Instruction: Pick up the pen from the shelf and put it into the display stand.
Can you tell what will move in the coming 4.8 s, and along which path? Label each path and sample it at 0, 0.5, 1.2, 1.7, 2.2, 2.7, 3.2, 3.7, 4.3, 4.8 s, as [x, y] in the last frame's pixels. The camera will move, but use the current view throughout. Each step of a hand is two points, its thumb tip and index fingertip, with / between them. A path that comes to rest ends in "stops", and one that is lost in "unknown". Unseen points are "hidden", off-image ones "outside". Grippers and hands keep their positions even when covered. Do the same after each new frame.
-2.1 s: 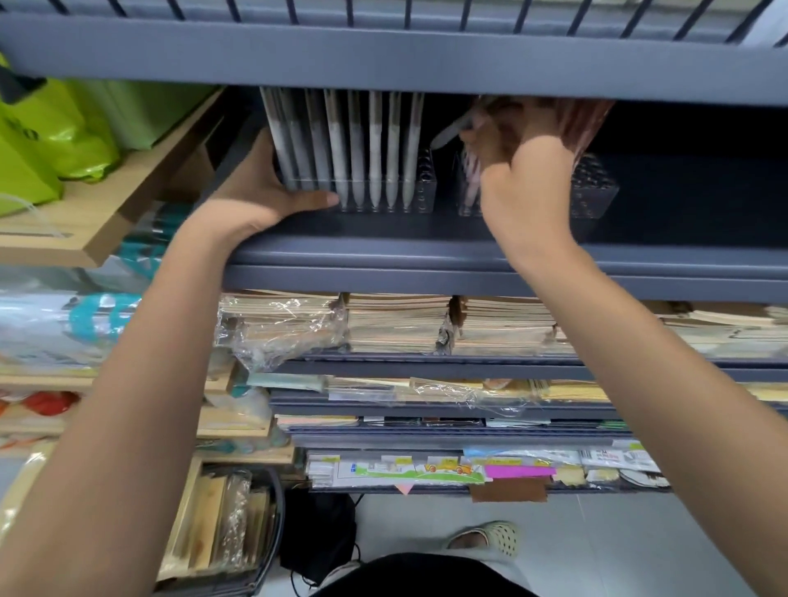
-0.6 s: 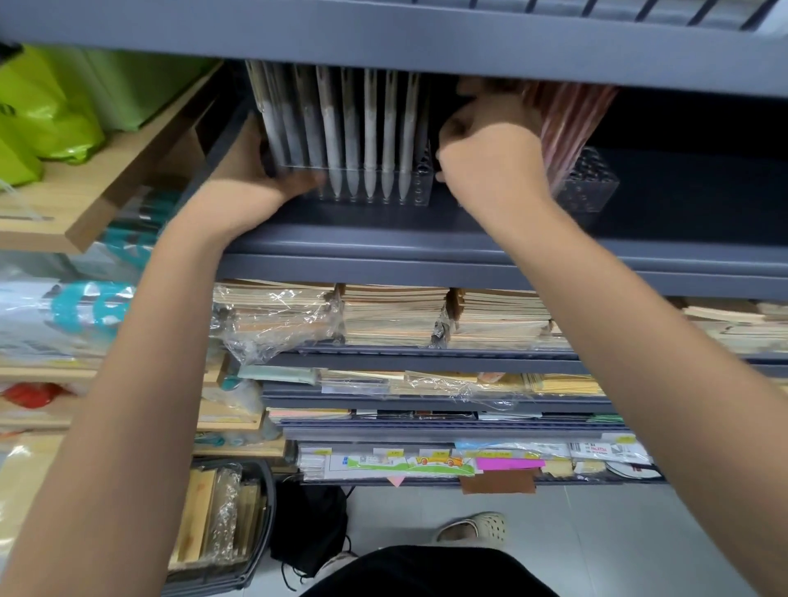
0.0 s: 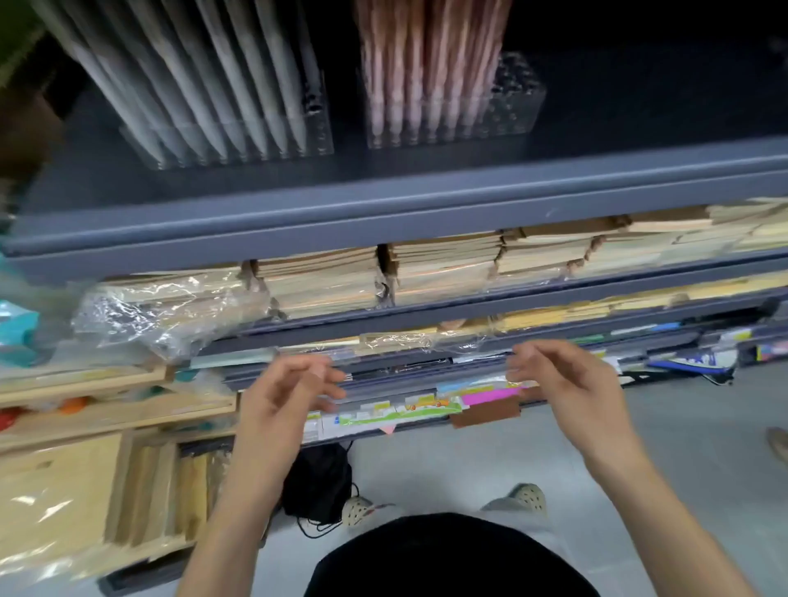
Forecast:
bunch of pink and gray pens: hidden hidden outside outside outside outside outside [787, 76] stops
left hand: [322, 367]/[332, 365] [479, 516]/[485, 521] [729, 341]/[752, 333] outside unknown
right hand: [522, 348]/[513, 351] [690, 528]/[679, 527] outside outside unknown

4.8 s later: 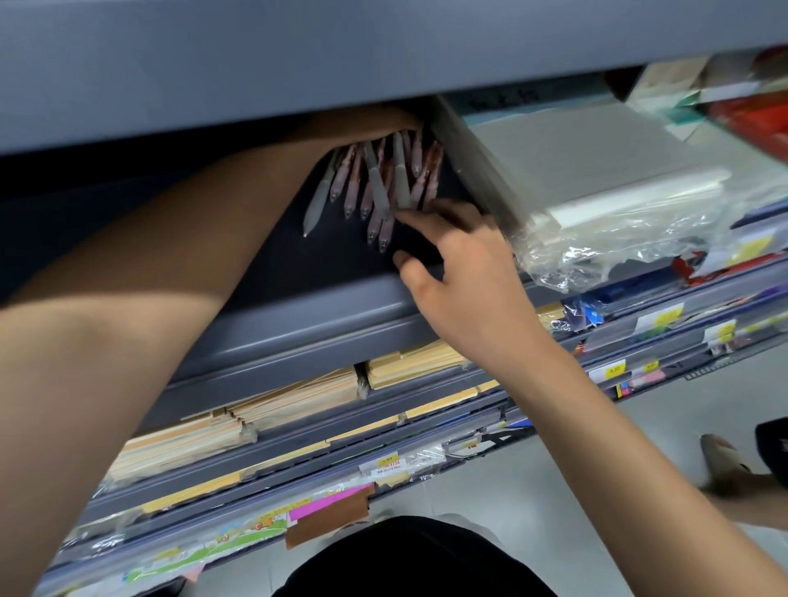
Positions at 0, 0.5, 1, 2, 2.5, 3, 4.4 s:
bunch of pink and gray pens: [380, 183] [379, 181] [379, 179] [382, 187] [385, 193] [400, 195] [389, 165]
pink pen: [389, 219] [391, 233] [394, 250] [455, 196] [467, 197] [475, 208] [474, 210]

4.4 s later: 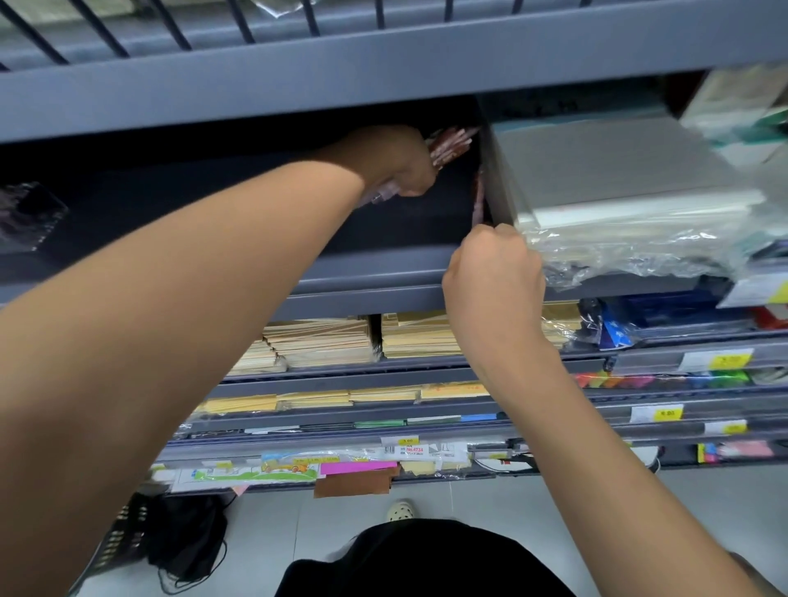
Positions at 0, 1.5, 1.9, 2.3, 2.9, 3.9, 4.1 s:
bunch of pink and gray pens: [421, 163] [282, 303] [9, 509] outside outside outside outside
pink pen: [478, 207] [392, 293] [196, 395] outside outside outside outside
left hand: [404, 189]/[393, 191] [321, 354]/[326, 329] [79, 521]/[89, 506] outside outside outside outside
right hand: [477, 257]/[479, 253] [402, 350]/[397, 356] [208, 467]/[188, 443] outside outside outside outside

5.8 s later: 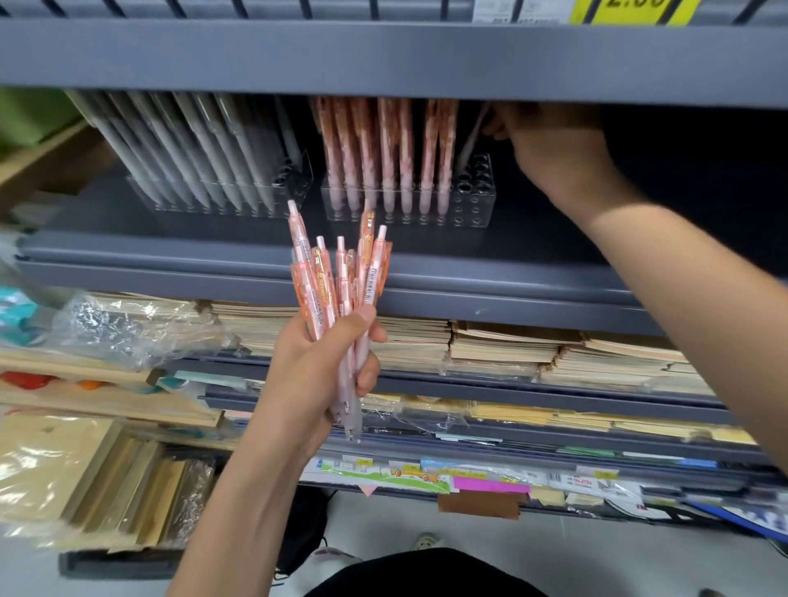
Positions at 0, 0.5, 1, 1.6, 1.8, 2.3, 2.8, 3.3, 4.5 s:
bunch of pink and gray pens: [339, 314] [337, 309] [365, 305] [336, 307] [333, 307] [336, 315] [350, 314] [390, 314] [358, 311]
pink pen: [499, 145] [467, 142] [468, 136] [468, 136] [468, 136] hidden hidden hidden hidden
pink pen: [371, 293] [373, 288] [413, 293] [522, 132] [497, 134] [468, 144] [469, 145] [477, 147] hidden
pink pen: [364, 252] [362, 244] [398, 251] [366, 263] [366, 266] [371, 283] [395, 302] [442, 299] [467, 150]
left hand: [369, 306]/[370, 307] [368, 309]/[368, 316] [402, 308]/[402, 304] [370, 303]/[364, 304] [368, 307]/[368, 310] [378, 312]/[375, 314] [394, 322]/[390, 314] [445, 331]/[434, 325] [393, 313]/[387, 317]

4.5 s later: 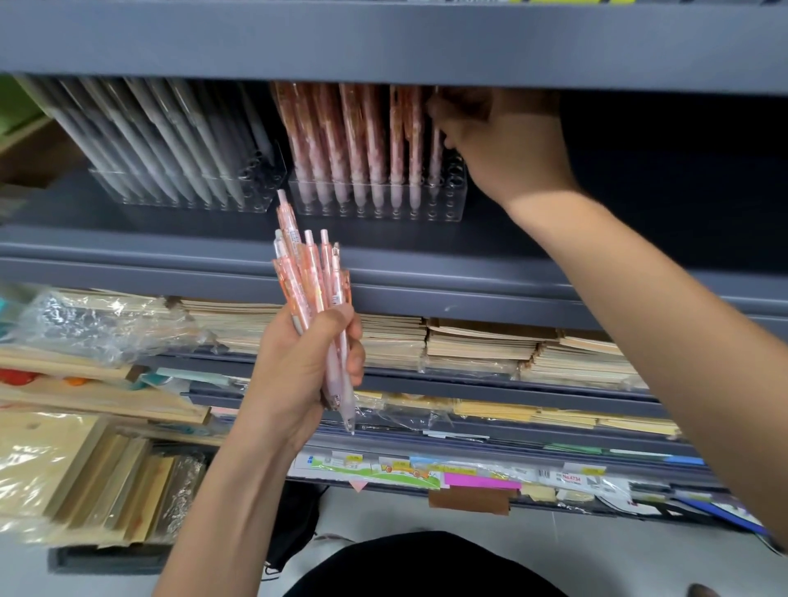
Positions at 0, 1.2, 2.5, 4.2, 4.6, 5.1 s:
bunch of pink and gray pens: [320, 308] [331, 305] [305, 308] [357, 296] [360, 300] [391, 293]
pink pen: hidden [403, 267] [441, 151] stops
pink pen: hidden [357, 300] [352, 306] hidden hidden [461, 137]
gray pen: hidden hidden hidden [384, 341] [385, 334] [424, 330]
left hand: [357, 309]/[350, 313] [375, 308]/[377, 307] [349, 309]/[343, 303] [393, 289]/[410, 314] [391, 296]/[393, 303] [430, 286]/[432, 291]
right hand: [432, 94]/[440, 99] [412, 223]/[412, 224] [436, 109]/[452, 100] unknown

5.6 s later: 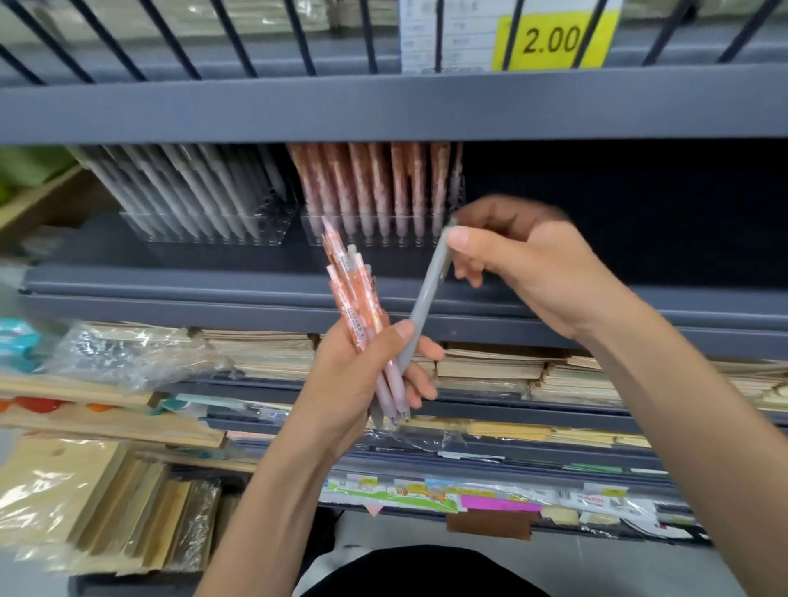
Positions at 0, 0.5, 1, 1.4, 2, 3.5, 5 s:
bunch of pink and gray pens: [366, 320] [205, 317] [113, 345] [123, 349] [125, 347] [360, 338] [346, 329]
gray pen: [424, 305] [279, 250] [245, 168] [257, 171] [230, 177] hidden hidden
pink pen: hidden [186, 281] [103, 307] [113, 311] [116, 305] [525, 172] [458, 177]
pink pen: hidden [225, 320] [130, 348] [140, 355] [140, 353] [380, 347] [394, 328]
left hand: [414, 315]/[423, 333] [239, 317]/[254, 340] [134, 333]/[139, 362] [134, 345]/[151, 363] [137, 346]/[153, 365] [376, 324]/[384, 356] [392, 323]/[386, 338]
right hand: [450, 234]/[447, 236] [288, 213]/[290, 216] [246, 147]/[271, 159] [254, 151]/[272, 158] [248, 182]/[238, 173] [562, 171]/[561, 157] [427, 262]/[426, 276]

